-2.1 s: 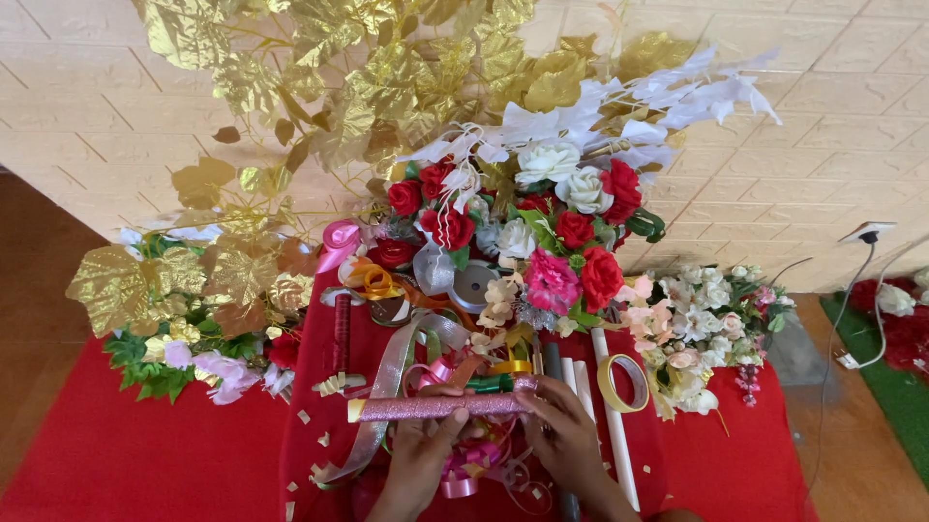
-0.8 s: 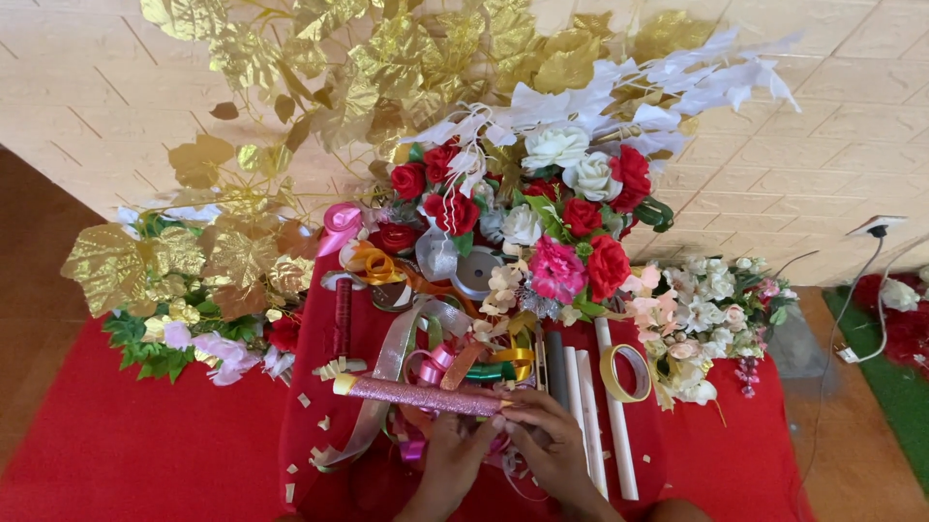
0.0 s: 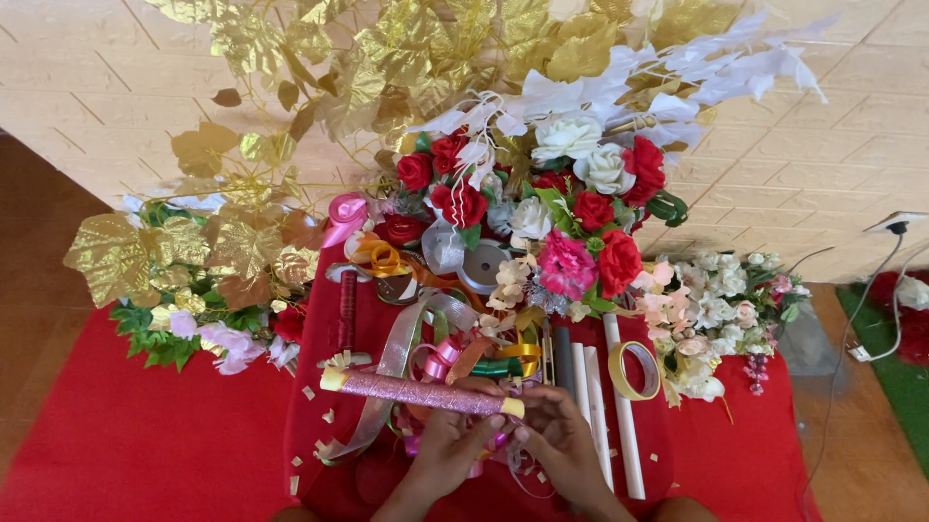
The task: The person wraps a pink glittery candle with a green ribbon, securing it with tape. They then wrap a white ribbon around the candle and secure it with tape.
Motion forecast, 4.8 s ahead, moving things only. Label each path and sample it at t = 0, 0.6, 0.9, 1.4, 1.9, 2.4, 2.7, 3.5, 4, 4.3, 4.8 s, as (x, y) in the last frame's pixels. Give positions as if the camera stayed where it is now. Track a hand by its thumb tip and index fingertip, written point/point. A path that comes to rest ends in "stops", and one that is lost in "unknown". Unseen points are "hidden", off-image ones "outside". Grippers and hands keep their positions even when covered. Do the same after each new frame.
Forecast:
pink glittery candle: (422, 393) (428, 409) (426, 410) (421, 393) (432, 392) (436, 392) (433, 405) (431, 419) (416, 419) stops
left hand: (502, 415)/(501, 399) (513, 430)/(513, 410) (516, 434)/(510, 414) (505, 418)/(500, 405) (516, 429)/(512, 414) (514, 430)/(510, 413) (515, 439)/(511, 416) (519, 450)/(516, 432) (507, 441)/(501, 420) stops
right hand: (517, 429)/(519, 400) (524, 424)/(526, 418) (520, 430)/(525, 422) (530, 429)/(529, 414) (528, 421)/(518, 422) (529, 419)/(524, 407) (526, 424)/(523, 413) (523, 426)/(517, 412) (519, 442)/(519, 424) (519, 441)/(519, 416) (519, 440)/(513, 425)

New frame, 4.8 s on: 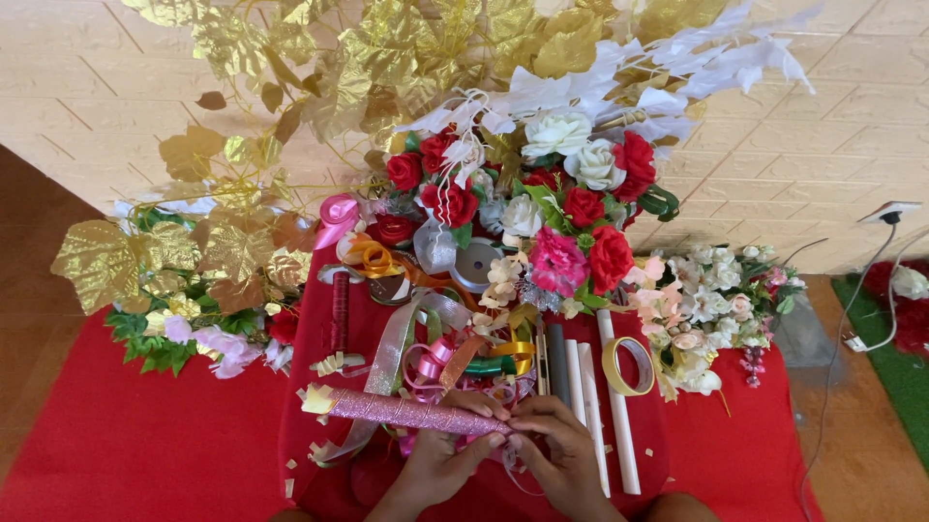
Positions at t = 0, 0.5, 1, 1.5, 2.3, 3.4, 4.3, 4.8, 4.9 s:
pink glittery candle: (409, 413) (408, 415) (235, 407) (116, 420) (141, 423) (277, 395) (419, 396) (423, 389) (423, 389)
small piece of yellowish tape: hidden hidden hidden hidden (359, 356) (408, 377) (521, 401) stops
left hand: (499, 434)/(491, 413) (498, 434)/(491, 412) (357, 385)/(345, 371) (247, 379)/(226, 368) (265, 388)/(247, 372) (379, 398)/(368, 379) (513, 413)/(506, 396) stops
right hand: (513, 437)/(506, 422) (513, 434)/(504, 421) (512, 409)/(509, 388) (349, 353)/(355, 347) (353, 354)/(357, 352) (426, 377)/(421, 371) (532, 410)/(535, 408) stops

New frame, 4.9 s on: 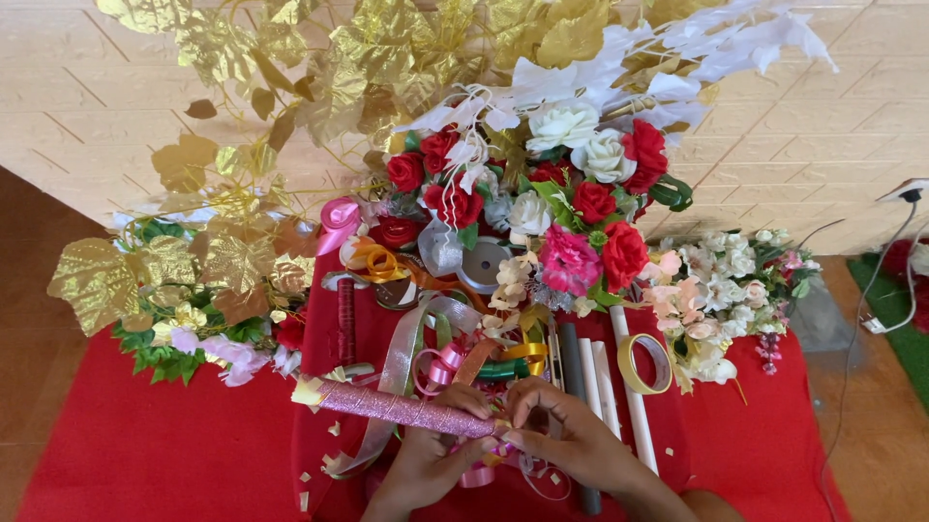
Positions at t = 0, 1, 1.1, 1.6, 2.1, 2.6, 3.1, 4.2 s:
pink glittery candle: (399, 410) (403, 419) (403, 420) (401, 425) (402, 431) (399, 432) (401, 431) (422, 395)
left hand: (492, 435)/(486, 418) (500, 443)/(492, 421) (500, 444)/(493, 425) (499, 451)/(493, 431) (499, 450)/(492, 437) (498, 450)/(489, 439) (496, 436)/(486, 423) (494, 439)/(490, 425)
right hand: (509, 433)/(516, 431) (507, 433)/(515, 426) (507, 437)/(513, 428) (506, 444)/(515, 430) (512, 448)/(504, 410) (509, 446)/(493, 416) (501, 416)/(496, 397) (526, 378)/(497, 384)

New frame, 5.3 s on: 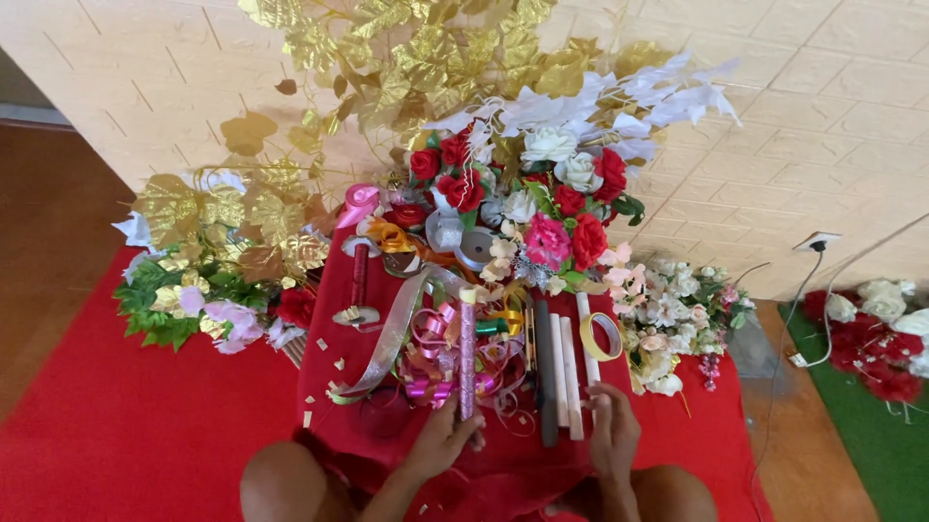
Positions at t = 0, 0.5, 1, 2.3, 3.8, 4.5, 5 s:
pink glittery candle: (467, 358) (461, 359) (454, 369) (468, 393) stops
left hand: (479, 417)/(480, 402) (473, 410)/(476, 401) (475, 412)/(476, 403) (487, 435)/(486, 401) stops
right hand: (605, 397)/(594, 388) (617, 403)/(602, 402) (616, 405)/(604, 400) (472, 419)/(472, 398) (517, 340)/(520, 339) (522, 345)/(509, 336) (521, 352)/(507, 331)

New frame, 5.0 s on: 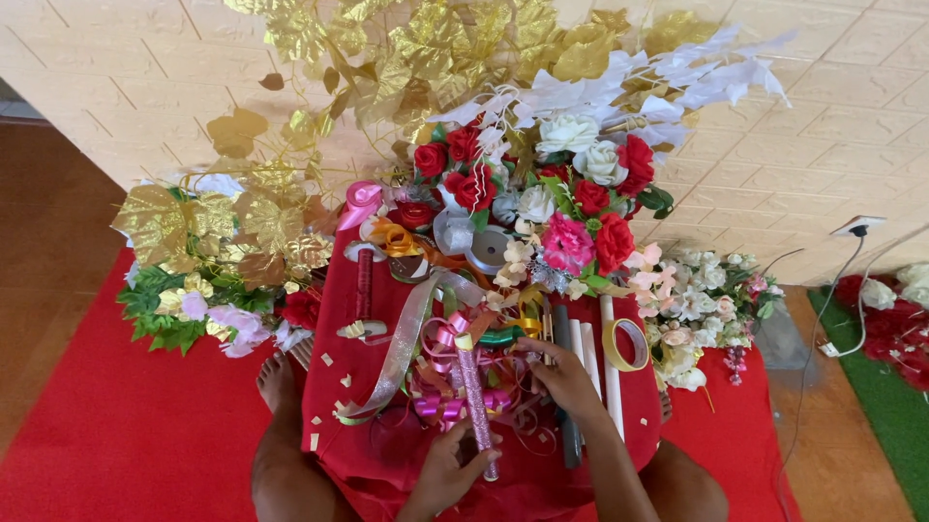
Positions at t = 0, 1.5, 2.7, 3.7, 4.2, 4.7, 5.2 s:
pink glittery candle: (476, 405) (475, 404) (462, 405) (465, 412) (461, 410) (460, 410) (461, 424)
curled green ribbon: (499, 336) (494, 361) (537, 366) (563, 347) (572, 350) (568, 364) (562, 351)
right hand: (534, 364)/(518, 341) (549, 368)/(565, 344) (561, 358)/(558, 351) (592, 354)/(591, 346) (586, 371)/(591, 356) (567, 377)/(574, 354) (571, 363)/(572, 344)

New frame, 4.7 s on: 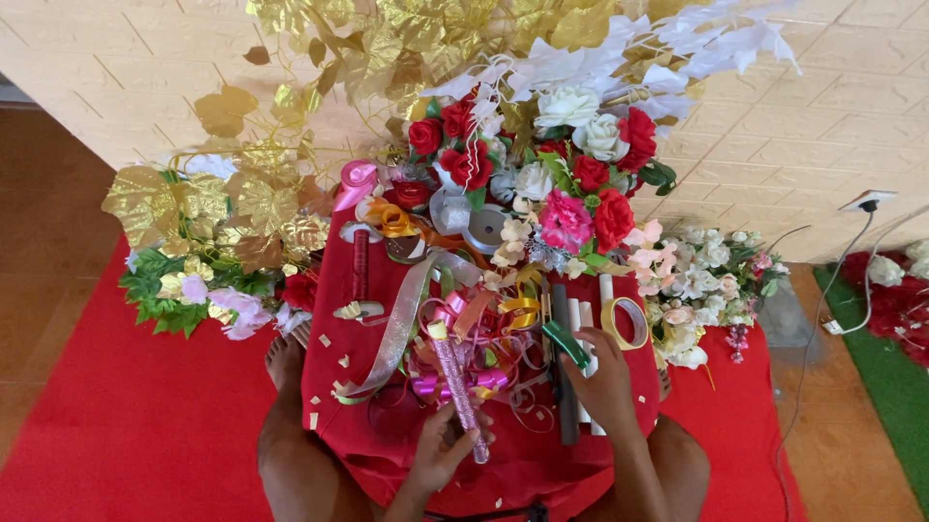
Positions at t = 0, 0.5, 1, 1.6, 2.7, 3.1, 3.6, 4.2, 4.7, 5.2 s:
pink glittery candle: (457, 390) (457, 404) (448, 404) (447, 380) (459, 415) (467, 424) (477, 441) (480, 444) (483, 444) (494, 451)
curled green ribbon: (566, 344) (560, 331) (537, 405) (511, 432) (521, 467) (517, 413) (494, 403) (499, 412) (499, 413) (508, 405)
left hand: (479, 431)/(483, 401) (490, 442)/(491, 414) (472, 435)/(467, 397) (488, 413)/(473, 395) (488, 464)/(479, 445) (489, 471)/(491, 460) (502, 490)/(502, 478) (505, 493)/(508, 489) (505, 496)/(513, 484) (463, 448)/(479, 447)
right hand: (564, 357)/(572, 334) (569, 343)/(570, 324) (551, 401)/(550, 386) (526, 432)/(524, 414) (516, 470)/(524, 464) (516, 403)/(511, 401) (492, 391)/(498, 383) (492, 395)/(484, 372) (489, 394)/(483, 372) (507, 396)/(504, 372)

